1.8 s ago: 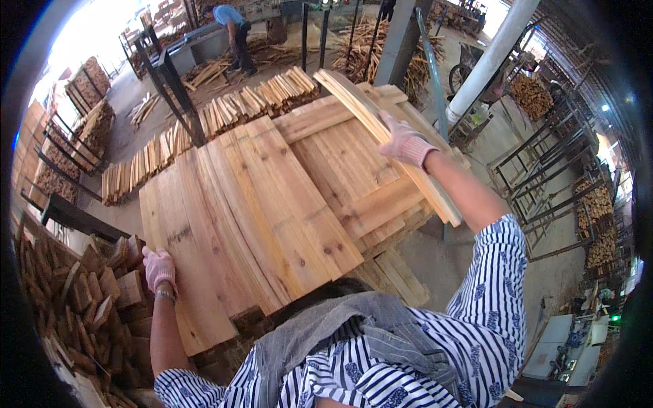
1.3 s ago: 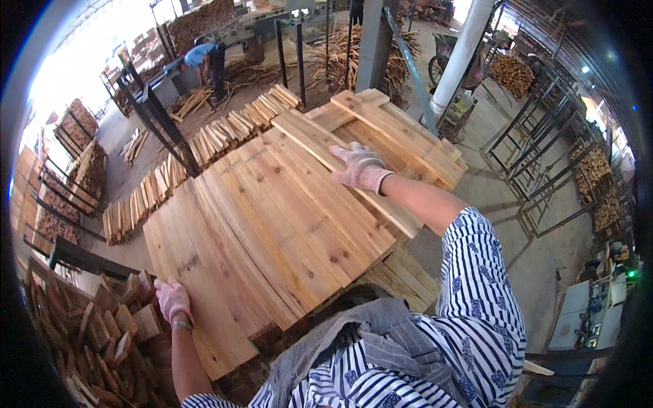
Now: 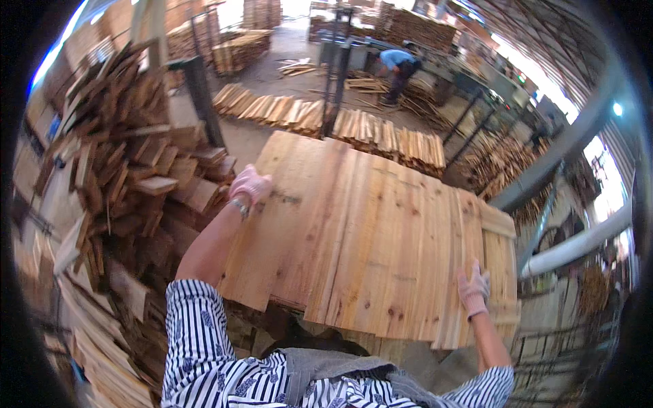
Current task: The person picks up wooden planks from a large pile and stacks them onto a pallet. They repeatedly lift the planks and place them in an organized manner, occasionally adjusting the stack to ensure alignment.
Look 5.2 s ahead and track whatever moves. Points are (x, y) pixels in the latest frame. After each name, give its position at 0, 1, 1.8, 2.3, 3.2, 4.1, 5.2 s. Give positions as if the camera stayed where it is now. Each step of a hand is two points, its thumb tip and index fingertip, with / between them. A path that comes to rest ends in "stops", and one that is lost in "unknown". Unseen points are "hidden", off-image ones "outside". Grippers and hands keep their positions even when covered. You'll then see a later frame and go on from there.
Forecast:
bundle of orange-toned wooden planks: hidden hidden hidden hidden hidden outside (129, 407)
left hand: (266, 179)/(250, 174) (238, 380)/(227, 376) unknown
right hand: (458, 271)/(476, 259) (282, 305)/(258, 292) outside outside outside unknown

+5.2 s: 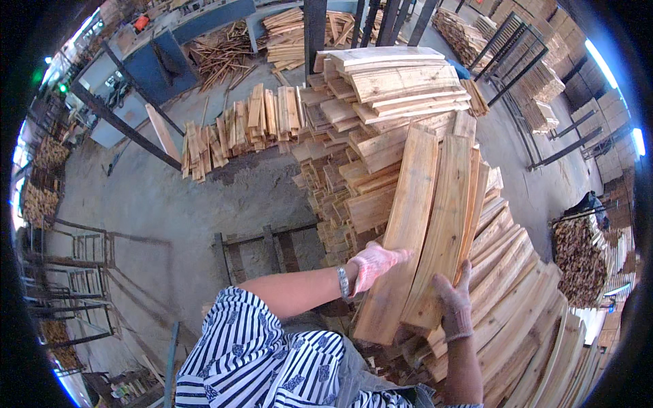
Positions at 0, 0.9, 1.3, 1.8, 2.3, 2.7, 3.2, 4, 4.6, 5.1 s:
bundle of orange-toned wooden planks: (449, 230) (477, 331) (482, 396) outside outside outside outside outside outside outside
wide grey-tan wooden plank: (402, 230) (459, 269) (492, 343) outside hidden outside outside outside outside outside
left hand: (398, 258)/(403, 256) (395, 325)/(411, 315) (431, 407)/(452, 374) outside outside outside outside stops
right hand: (437, 277)/(462, 263) outside/(466, 381) outside unknown

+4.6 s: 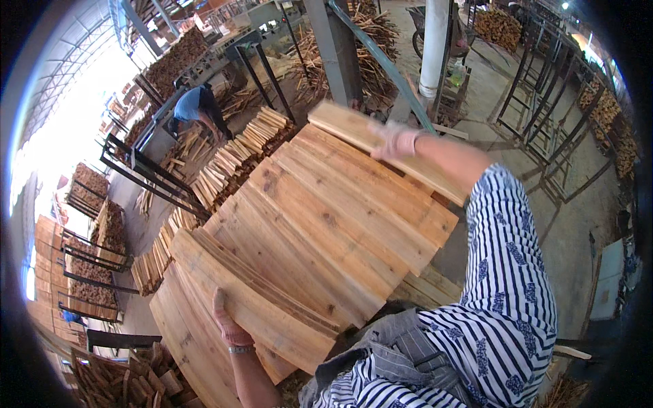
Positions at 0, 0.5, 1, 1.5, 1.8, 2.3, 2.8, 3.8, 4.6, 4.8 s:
bundle of orange-toned wooden planks: (390, 150) (389, 136) (385, 149) (385, 149) (385, 149) (385, 149) (385, 149) hidden hidden hidden
wide grey-tan wooden plank: (247, 304) (246, 302) (196, 319) (133, 333) (137, 336) (239, 351) (177, 285) (193, 269) stops
pair of brown knotty wooden planks: hidden hidden (227, 267) (172, 266) (168, 282) (270, 337) (272, 344) (272, 344) (255, 345) (253, 330)
tan wooden plank: hidden hidden (263, 289) (176, 283) (171, 261) (349, 213) (360, 217) (293, 169) (283, 160) (283, 160)
orange knotty wooden plank: hidden hidden hidden (171, 282) (168, 269) (357, 221) (370, 223) (379, 231) (366, 238) (367, 221)
left hand: (217, 293)/(227, 285) (219, 301)/(225, 287) (176, 330)/(178, 293) (198, 356)/(119, 317) (142, 345)/(99, 291) (256, 372)/(228, 326) (201, 287)/(174, 254) (204, 282)/(189, 255) (258, 381)/(221, 339) (258, 368)/(223, 320)
right hand: (375, 156)/(372, 124) (365, 151)/(360, 115) (230, 301)/(220, 299) (224, 352)/(171, 278) (194, 327)/(158, 249) (386, 238)/(353, 199) (398, 236)/(367, 205) (309, 165)/(278, 166) (356, 252)/(326, 223) (369, 248)/(340, 219)

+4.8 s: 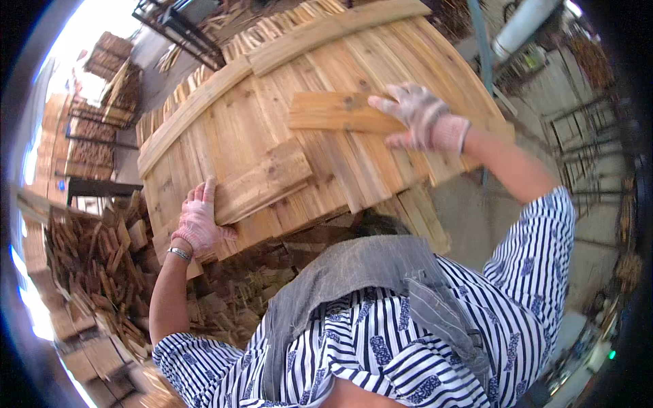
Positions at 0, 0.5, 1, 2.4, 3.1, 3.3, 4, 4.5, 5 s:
pair of brown knotty wooden planks: (240, 196) (225, 186) (169, 217) (264, 225) (268, 211) (267, 231) (240, 196) (246, 186) (247, 192)
orange knotty wooden plank: (398, 117) (460, 176) (408, 146) (464, 156) (427, 129) (416, 110) (382, 101) (386, 97) (377, 94)
left hand: (230, 237)/(210, 175) (231, 215)/(210, 168) (149, 207)/(164, 194) (223, 235)/(239, 227) (228, 225)/(246, 219) (231, 242)/(240, 235) (239, 223)/(225, 188) (251, 215)/(241, 179) (250, 220)/(239, 183)
right hand: (392, 140)/(373, 97) (495, 160)/(498, 159) (446, 135)/(454, 140) (480, 154)/(479, 146) (410, 130)/(430, 108) (382, 115)/(402, 83) (367, 122)/(354, 94) (376, 116)/(360, 92) (379, 120)/(359, 94)

